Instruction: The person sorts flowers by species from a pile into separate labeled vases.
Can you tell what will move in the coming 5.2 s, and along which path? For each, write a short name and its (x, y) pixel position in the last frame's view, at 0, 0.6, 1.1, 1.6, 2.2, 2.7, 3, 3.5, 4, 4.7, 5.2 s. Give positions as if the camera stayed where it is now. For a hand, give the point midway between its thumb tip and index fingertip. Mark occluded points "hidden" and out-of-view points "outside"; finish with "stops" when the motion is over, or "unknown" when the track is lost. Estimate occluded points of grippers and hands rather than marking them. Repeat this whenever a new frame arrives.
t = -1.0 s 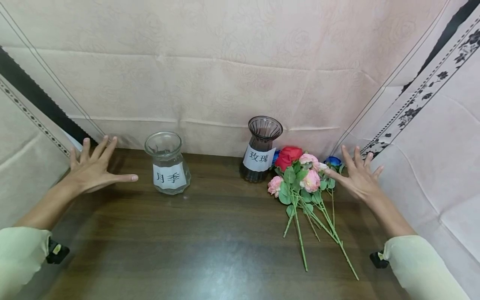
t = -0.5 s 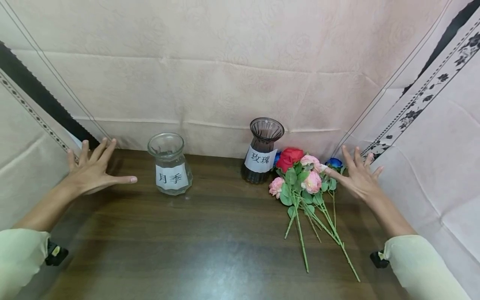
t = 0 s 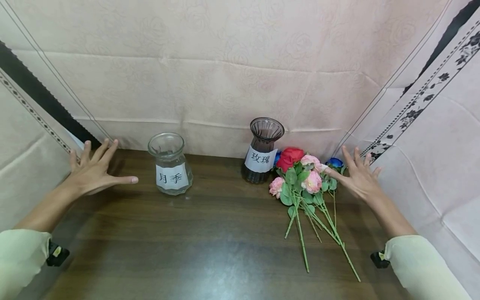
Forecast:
large red rose: (293, 179) (293, 179) (293, 179) (293, 179) (293, 179) (293, 179) (293, 179) (293, 179) (294, 180) (311, 175) (333, 173)
left hand: (123, 159) (127, 161) (141, 165) (154, 167) (162, 169) (165, 170) (167, 170) (169, 172) stops
right hand: (334, 157) (332, 159) (331, 162) (323, 169) (316, 178) (308, 191) (304, 199) (298, 211) (296, 216) (313, 204) (331, 200)

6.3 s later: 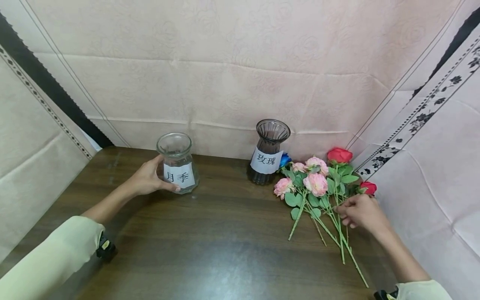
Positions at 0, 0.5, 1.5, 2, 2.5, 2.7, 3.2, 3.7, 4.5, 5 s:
pink flower sprig: (311, 184) (311, 184) (311, 184) (312, 184) (312, 184) (312, 184) (314, 182) (318, 172) (327, 160) (322, 156)
right hand: (335, 212) (335, 213) (303, 212) (297, 209) (298, 208) (297, 205) (296, 202) (299, 192) (301, 172) (289, 163)

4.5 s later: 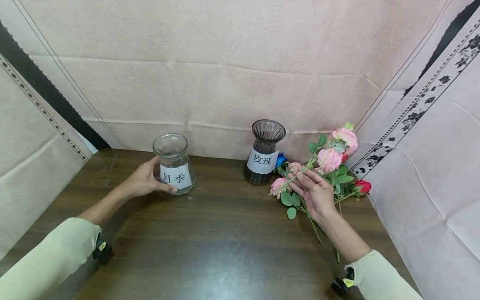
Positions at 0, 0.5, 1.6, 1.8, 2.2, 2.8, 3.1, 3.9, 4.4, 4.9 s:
pink flower sprig: (321, 158) (315, 154) (297, 141) (290, 136) (270, 126) (243, 124) (233, 125) (199, 129) (187, 145) (187, 146)
right hand: (297, 171) (285, 162) (263, 144) (256, 140) (235, 130) (208, 131) (198, 134) (181, 143) (182, 156) (203, 166)

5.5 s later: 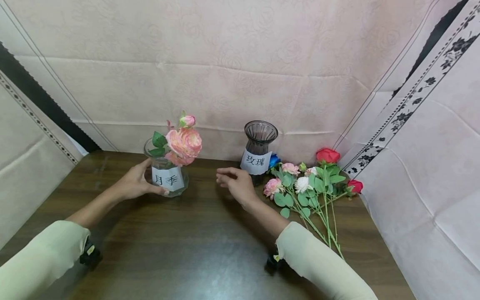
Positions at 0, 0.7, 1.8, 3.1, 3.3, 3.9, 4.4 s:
small red rose: (353, 188) (353, 188) (353, 188) (353, 188) (353, 188) (347, 183) (345, 176)
right hand: (216, 173) (234, 182) (287, 183) (325, 206) stops

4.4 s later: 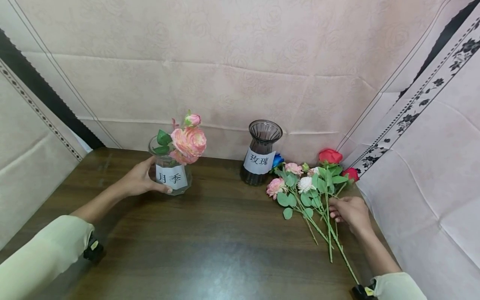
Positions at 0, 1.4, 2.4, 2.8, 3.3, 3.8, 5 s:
large red rose: (327, 181) (323, 182) (341, 176) (336, 180) stops
right hand: (328, 205) (320, 199) (346, 198) (340, 202) (336, 198) (326, 219) (319, 220)

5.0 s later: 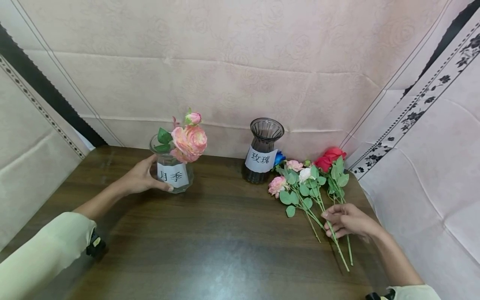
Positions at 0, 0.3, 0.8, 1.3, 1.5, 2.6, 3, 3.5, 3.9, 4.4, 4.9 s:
white flower sprig: (315, 191) (315, 190) (312, 187) (305, 180) (301, 178) (310, 159) (307, 154) (308, 150) (304, 146) (282, 139) (277, 135)
right hand: (321, 219) (317, 218) (312, 215) (301, 207) (296, 206) (288, 185) (276, 174) (269, 160) (262, 153) (238, 147) (231, 140)

